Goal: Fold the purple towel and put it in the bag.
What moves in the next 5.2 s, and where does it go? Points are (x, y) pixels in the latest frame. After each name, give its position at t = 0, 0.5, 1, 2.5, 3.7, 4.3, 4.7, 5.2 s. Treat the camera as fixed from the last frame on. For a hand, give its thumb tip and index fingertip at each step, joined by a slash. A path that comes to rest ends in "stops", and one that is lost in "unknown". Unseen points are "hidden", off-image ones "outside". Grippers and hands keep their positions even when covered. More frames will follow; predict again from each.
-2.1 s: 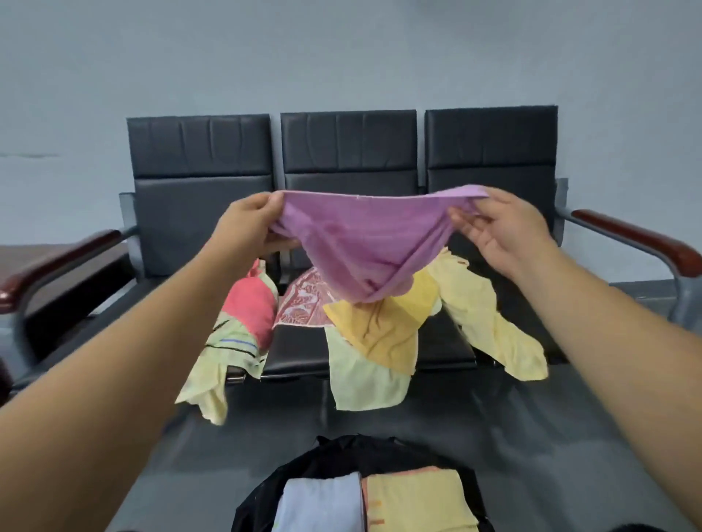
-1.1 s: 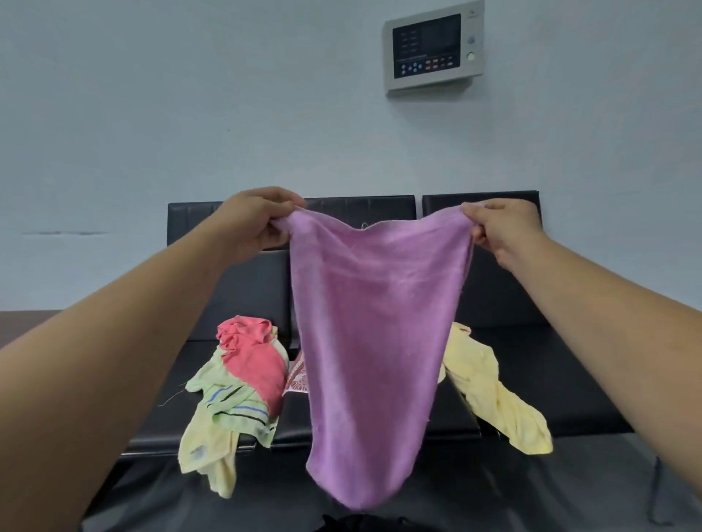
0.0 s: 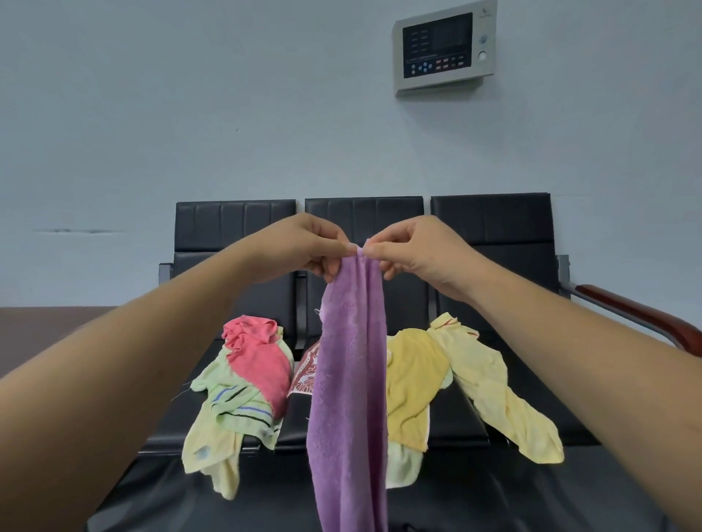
purple towel: (351, 389) (383, 386) (393, 405) (366, 436) (355, 419) (366, 393) (359, 402) (363, 431)
left hand: (355, 250)/(343, 264) (328, 328)/(324, 337) (387, 363)/(382, 364) (349, 299)/(349, 302) (337, 343)/(353, 355) (350, 350)/(362, 351) (349, 375)/(346, 354) (336, 370)/(341, 356)
right hand: (361, 252)/(363, 254) (408, 260)/(404, 261) (404, 281)/(396, 282) (363, 328)/(356, 325) (372, 354)/(361, 357) (398, 339)/(371, 350) (382, 362)/(374, 360) (382, 376)/(371, 377)

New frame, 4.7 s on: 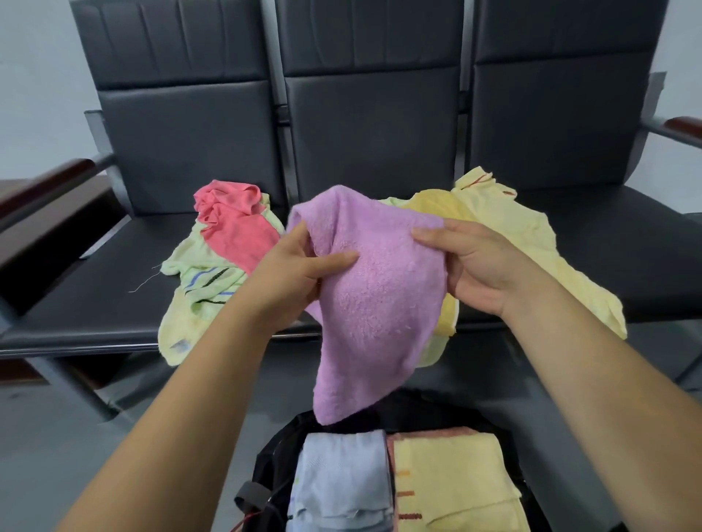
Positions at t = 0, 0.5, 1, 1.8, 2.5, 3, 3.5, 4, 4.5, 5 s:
purple towel: (375, 294) (383, 333) (388, 308) (384, 288) (395, 334) (399, 302) (400, 354) (402, 346) (385, 306) (367, 317)
left hand: (360, 258)/(353, 225) (338, 250)/(344, 228) (330, 242)/(343, 248) (323, 236)/(333, 225) (340, 251)/(325, 255) (346, 270)/(357, 268) (361, 306)/(366, 278) (351, 267)/(345, 272) (344, 289)/(344, 269) (312, 301)/(315, 292)
right hand: (412, 235)/(397, 231) (412, 257)/(393, 257) (435, 225)/(419, 226) (451, 215)/(448, 206) (425, 269)/(423, 234) (421, 277)/(416, 272) (423, 293)/(412, 273) (422, 267)/(422, 264) (424, 303)/(422, 274) (406, 300)/(411, 293)

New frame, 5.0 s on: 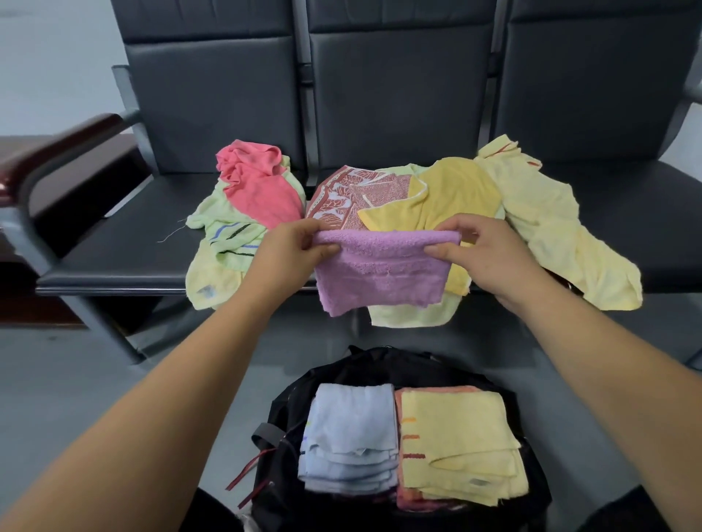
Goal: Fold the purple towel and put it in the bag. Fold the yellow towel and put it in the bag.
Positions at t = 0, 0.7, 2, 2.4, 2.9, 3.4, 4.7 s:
purple towel: (384, 269) (351, 390) (348, 422) stops
golden yellow towel with white trim: (439, 197) (439, 197) (432, 210) (435, 194) (461, 193) (470, 201) (547, 100)
left hand: (333, 246)/(337, 238) (310, 358)/(297, 372) (390, 255)/(392, 241) (385, 235)/(391, 237) (393, 232)/(390, 229) (344, 239)/(357, 239) unknown
right hand: (425, 249)/(430, 242) (381, 365)/(383, 362) (451, 279)/(448, 264) (456, 230)/(461, 232) (475, 223)/(470, 209) (538, 202)/(525, 205) unknown

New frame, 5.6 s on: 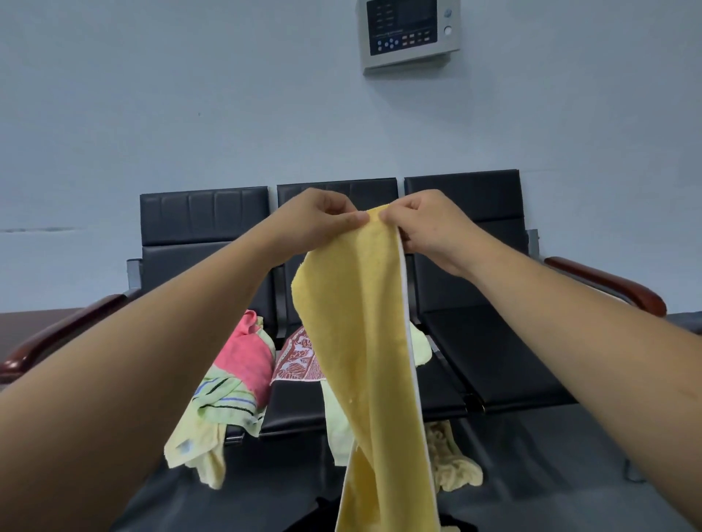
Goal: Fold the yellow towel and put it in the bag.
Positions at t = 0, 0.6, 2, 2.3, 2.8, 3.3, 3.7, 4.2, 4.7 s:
golden yellow towel with white trim: (371, 362) (383, 358) (364, 384) (356, 383) (379, 401) (360, 410) (366, 413) (370, 385) (360, 389)
left hand: (370, 214)/(358, 231) (337, 223)/(331, 238) (337, 295)/(359, 299) (334, 313)/(350, 317) (345, 373)/(357, 371) (342, 380)/(346, 368) (328, 355)/(338, 360) (325, 350)/(332, 347) (317, 344)/(320, 342)
right hand: (383, 218)/(401, 233) (413, 216)/(413, 218) (406, 277)/(389, 298) (374, 354)/(363, 350) (385, 342)/(378, 342) (374, 361)/(368, 354) (390, 349)/(382, 348) (391, 330)/(387, 331) (392, 330)/(390, 332)

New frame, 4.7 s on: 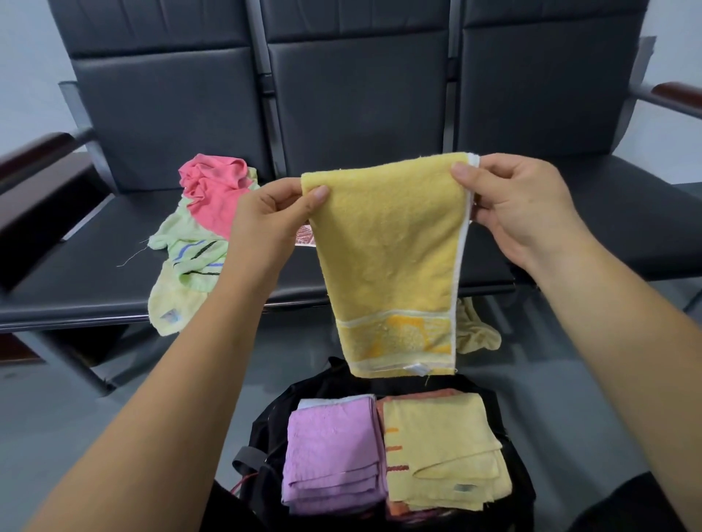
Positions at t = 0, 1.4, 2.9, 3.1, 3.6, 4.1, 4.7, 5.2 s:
golden yellow towel with white trim: (393, 263) (386, 265) (397, 276) (407, 291) (381, 272) (350, 326) (346, 434) (341, 441)
left hand: (324, 192)/(328, 190) (344, 226)/(347, 221) (353, 252)/(356, 249) (353, 244)/(349, 241) (337, 262)/(328, 238) (298, 280)/(294, 278) (308, 406)/(286, 395) (314, 446)/(289, 409)
right hand: (453, 172)/(448, 176) (419, 231)/(418, 208) (422, 253)/(426, 240) (432, 245)/(429, 237) (408, 258)/(416, 234) (377, 291)/(376, 287) (357, 401)/(375, 402) (373, 424)/(380, 416)

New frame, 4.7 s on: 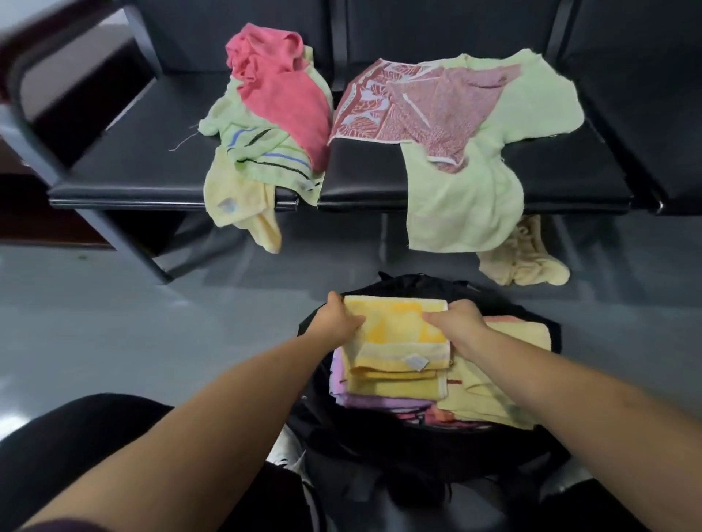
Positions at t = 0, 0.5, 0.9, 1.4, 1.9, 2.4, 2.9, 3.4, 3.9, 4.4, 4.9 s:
golden yellow towel with white trim: (395, 344) (390, 350) (380, 338) stops
pale yellow towel with red stripes: (522, 258) (522, 258) (522, 258) (527, 249) (518, 251) (543, 272) (642, 272) (593, 142) (521, 233) (497, 228) (624, 210)
left hand: (363, 313)/(340, 300) (365, 350)/(342, 314) (476, 316)/(455, 293) (514, 333)/(496, 299) (514, 336)/(497, 299) (508, 317)/(483, 290) (634, 188)/(648, 183) outside outside outside (543, 99)/(505, 135)
right hand: (414, 315)/(430, 319) (427, 338)/(436, 332) (504, 288)/(509, 298) (521, 276)/(536, 272) (518, 283)/(520, 277) (557, 279)/(566, 268) (684, 165)/(687, 165) outside outside outside outside

